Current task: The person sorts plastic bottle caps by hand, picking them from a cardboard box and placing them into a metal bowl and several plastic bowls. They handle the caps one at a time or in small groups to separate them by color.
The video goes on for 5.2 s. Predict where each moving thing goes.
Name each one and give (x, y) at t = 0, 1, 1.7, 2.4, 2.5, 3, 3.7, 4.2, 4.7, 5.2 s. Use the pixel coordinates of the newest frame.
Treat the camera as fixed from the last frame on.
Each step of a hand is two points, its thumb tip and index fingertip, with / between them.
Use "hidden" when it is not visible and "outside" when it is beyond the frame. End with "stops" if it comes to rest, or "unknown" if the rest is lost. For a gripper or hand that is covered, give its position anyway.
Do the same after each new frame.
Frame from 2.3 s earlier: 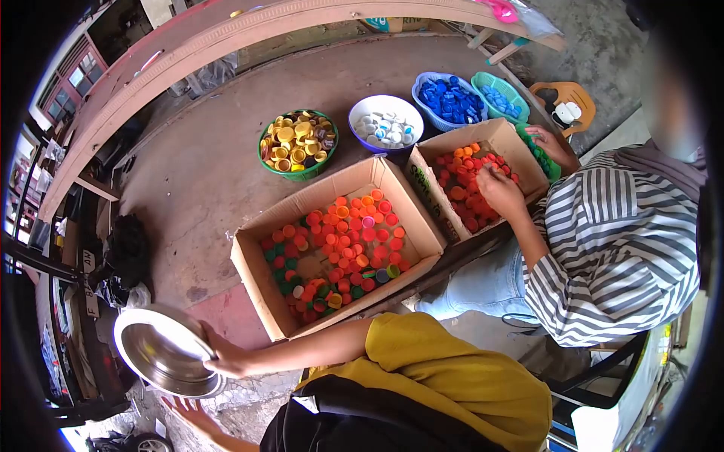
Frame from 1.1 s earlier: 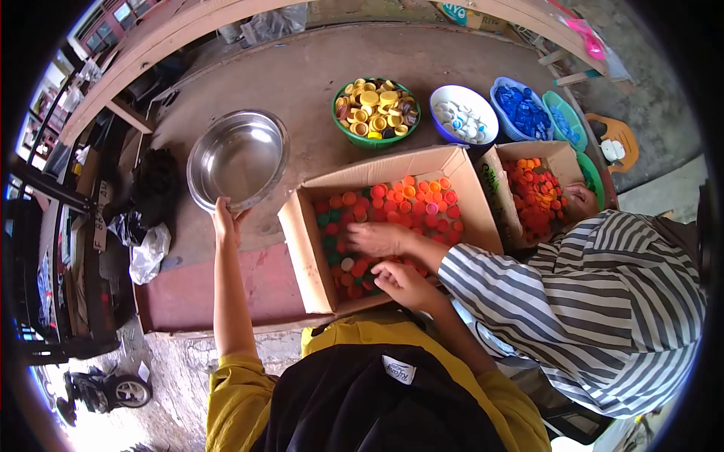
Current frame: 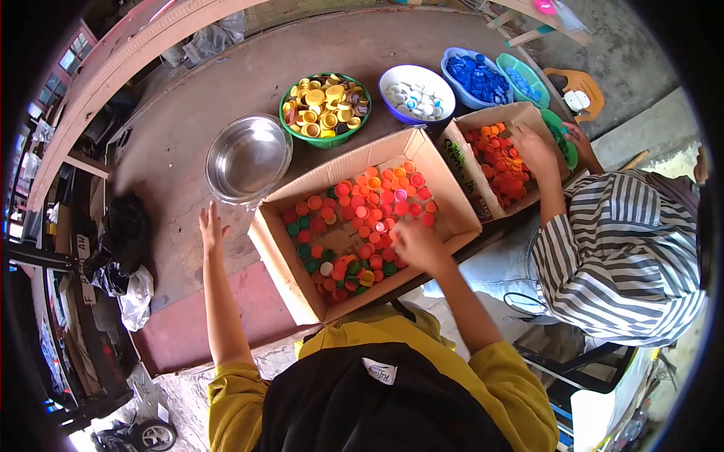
orange-red bottle cap: hidden (370, 233) (253, 159) (247, 163) stops
orange-red bottle cap: hidden hidden (356, 256) (336, 251) (333, 238) (261, 173) (256, 181) stops
pink bottle cap: (400, 194) (400, 194) (400, 194) (400, 194) (400, 194) (400, 194) (399, 196) (399, 194) (385, 166) (420, 159)
left hand: (211, 202)/(207, 205) (375, 250)/(361, 220) (258, 162)/(240, 142) (342, 256)/(340, 236) (332, 243)/(329, 221) (269, 170)/(242, 143) (257, 259)/(228, 244) (274, 265)/(247, 247) (324, 227)/(323, 219) (326, 225)/(322, 207)
right hand: (395, 243)/(398, 237) (376, 229)/(370, 223) (356, 254)/(349, 247) (344, 241)/(335, 237) (345, 236)/(334, 230) (396, 223)/(395, 210) (403, 198)/(404, 192) (398, 195)/(401, 194) (398, 171)/(388, 169) (431, 170)/(425, 174)

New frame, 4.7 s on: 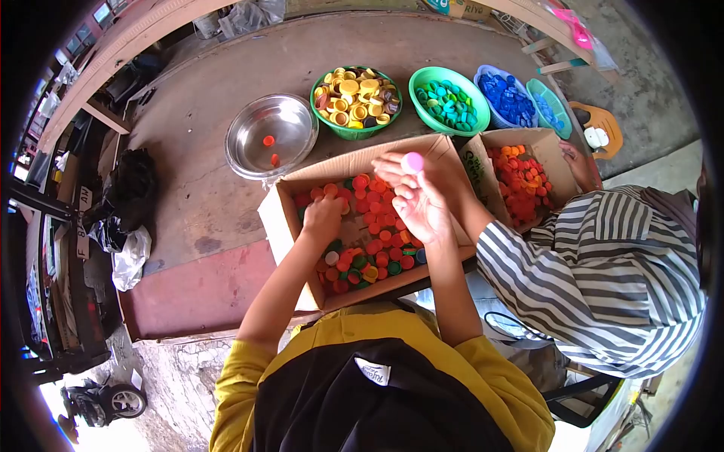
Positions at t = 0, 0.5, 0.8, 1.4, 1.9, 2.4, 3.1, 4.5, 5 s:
pink bottle cap: (413, 163) (449, 162) (435, 167) (456, 163) (508, 120) hidden hidden hidden hidden
left hand: (337, 216)/(338, 207) (338, 215)/(338, 196) (347, 216)/(343, 190) (359, 109)/(345, 80) (370, 101)/(366, 70) (349, 224)/(344, 201) (346, 240)/(343, 220) (337, 202)/(333, 193) (313, 193)/(318, 186)
right hand: (425, 171)/(415, 167) (457, 175)/(451, 177) (447, 178)/(439, 178) (462, 179)/(455, 181) (458, 180)/(448, 174) (408, 228)/(410, 216) (422, 212)/(421, 209) (364, 283)/(348, 272) (394, 228)/(387, 226)

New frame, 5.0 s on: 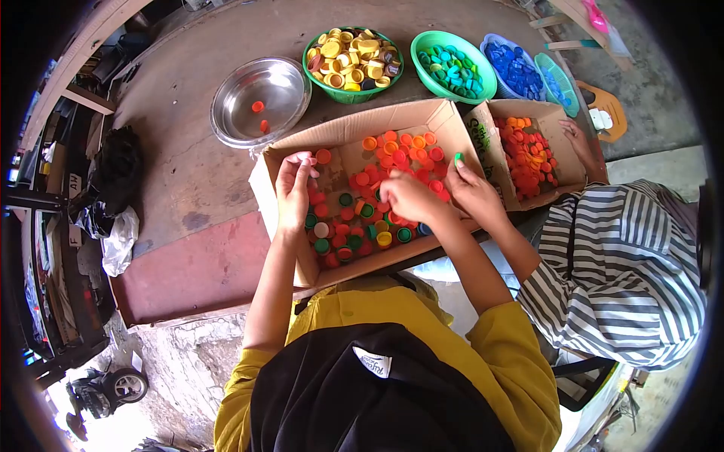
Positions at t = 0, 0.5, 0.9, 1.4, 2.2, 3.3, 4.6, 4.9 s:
yellow bottle cap: (384, 238) (384, 238) (385, 186) (366, 58) hidden hidden hidden hidden
white bottle cap: (321, 229) (321, 229) (321, 229) hidden hidden (452, 108) (527, 151) (525, 144)
left hand: (305, 161)/(310, 154) (313, 164)/(314, 158) (340, 180)/(337, 167) (360, 198)/(352, 171) (316, 165)/(312, 152) (292, 168)/(293, 157) (356, 212)/(362, 190) (344, 216)/(354, 193)
right hand: (394, 199)/(386, 197) (391, 227)/(389, 223) (389, 187)/(386, 183) (375, 79)/(382, 77) (351, 86)/(347, 79) (468, 116)/(448, 103) (538, 160)/(523, 140) (539, 151)/(523, 133)

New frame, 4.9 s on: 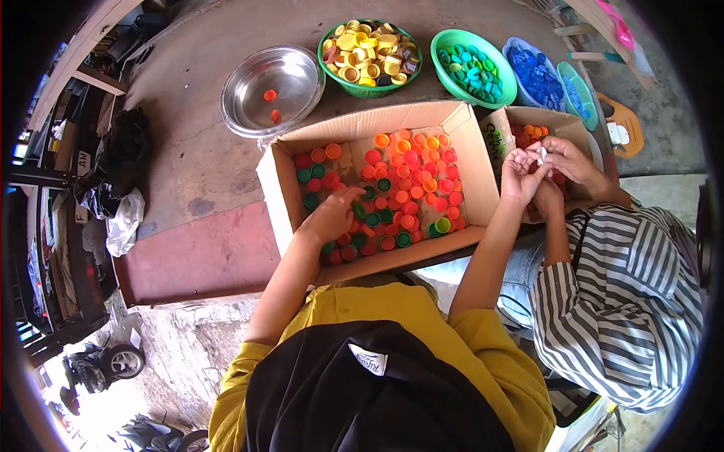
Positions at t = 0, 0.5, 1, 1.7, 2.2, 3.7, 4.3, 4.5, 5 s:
left hand: (350, 214)/(362, 191) (313, 148)/(313, 132) (298, 148)/(305, 131) (264, 145)/(281, 130) (266, 145)/(281, 129) (331, 210)/(337, 196) (277, 123)/(254, 109) (239, 125)/(214, 126) (242, 128)/(228, 126)
right hand: (554, 164)/(539, 144) (334, 255)/(320, 236) (414, 190)/(403, 178) (323, 185)/(317, 170) (341, 191)/(326, 175) (458, 77)/(467, 67) (415, 64)/(411, 68) (414, 66)/(411, 65) (409, 66)/(407, 61)

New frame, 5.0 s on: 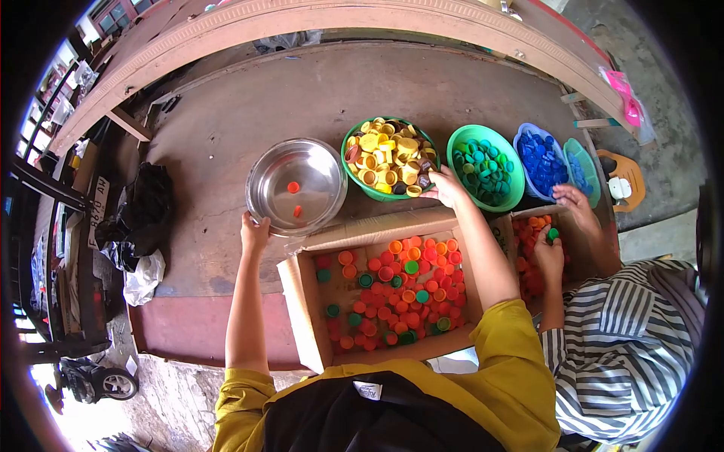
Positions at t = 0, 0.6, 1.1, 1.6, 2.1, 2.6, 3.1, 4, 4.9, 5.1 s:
steel bowl: (296, 186) (331, 171) (394, 178) (401, 170) stops
green basket of yellow caps: (390, 158) (399, 117) (341, 112) (288, 167) (293, 176) stops
dark green bottle cap: (365, 280) (365, 280) (365, 280) (365, 280) (365, 280) (367, 276) (490, 188) hidden hidden hidden
teal bottle cap: hidden hidden hidden hidden hidden hidden hidden (363, 295) (498, 167) hidden
left hand: (266, 218)/(252, 212) (299, 194)/(282, 188) (368, 189)/(343, 177) (351, 276)/(350, 242) (300, 294)/(290, 274) (359, 327)/(358, 308) (362, 322)/(356, 303) (367, 305)/(344, 277) (358, 324)/(356, 295) (360, 321)/(356, 297)
right hand: (426, 173)/(424, 165) (443, 136)/(437, 128) (385, 122)/(382, 117) (320, 172)/(320, 162) (342, 187)/(350, 173) (369, 284)/(368, 272) (480, 180)/(496, 170) (371, 302)/(369, 296) (489, 164)/(504, 162) (464, 172)/(481, 155)

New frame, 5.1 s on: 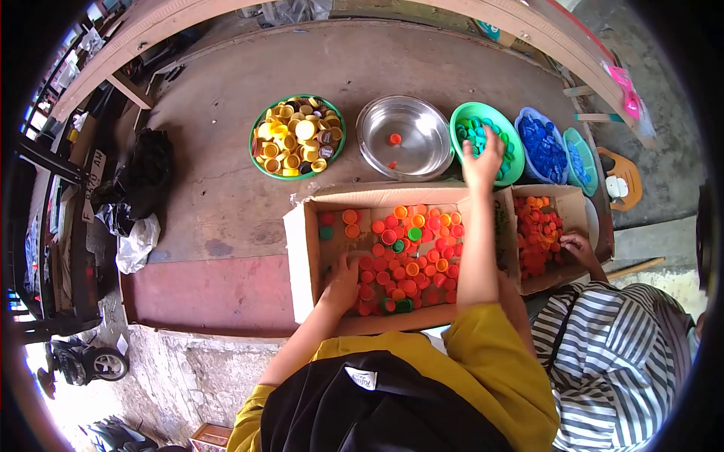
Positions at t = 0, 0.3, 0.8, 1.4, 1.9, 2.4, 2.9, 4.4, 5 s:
green bottle cap: (398, 245) (398, 245) (398, 242) (506, 162) hidden hidden hidden hidden hidden
yellow bottle cap: hidden hidden hidden hidden (369, 259) (367, 252) (281, 127) hidden hidden
teal bottle cap: (327, 233) (327, 233) (327, 233) (327, 233) (327, 233) (327, 233) (327, 233) (350, 243) (500, 157)
left hand: (358, 287)/(356, 261) (357, 286)/(353, 271) (366, 278)/(359, 268) (377, 271)/(373, 259) (381, 273)/(366, 253) (375, 266)/(365, 245) (290, 128)/(283, 110) (342, 285)/(340, 266) (347, 276)/(349, 256)
right hand: (469, 141)/(486, 126) (410, 209)/(410, 208) (400, 246)/(399, 244) (493, 155)/(505, 151) (371, 269)/(369, 253) (389, 270)/(392, 253) (388, 309)/(388, 283) (353, 252)/(345, 240) (488, 155)/(514, 142)

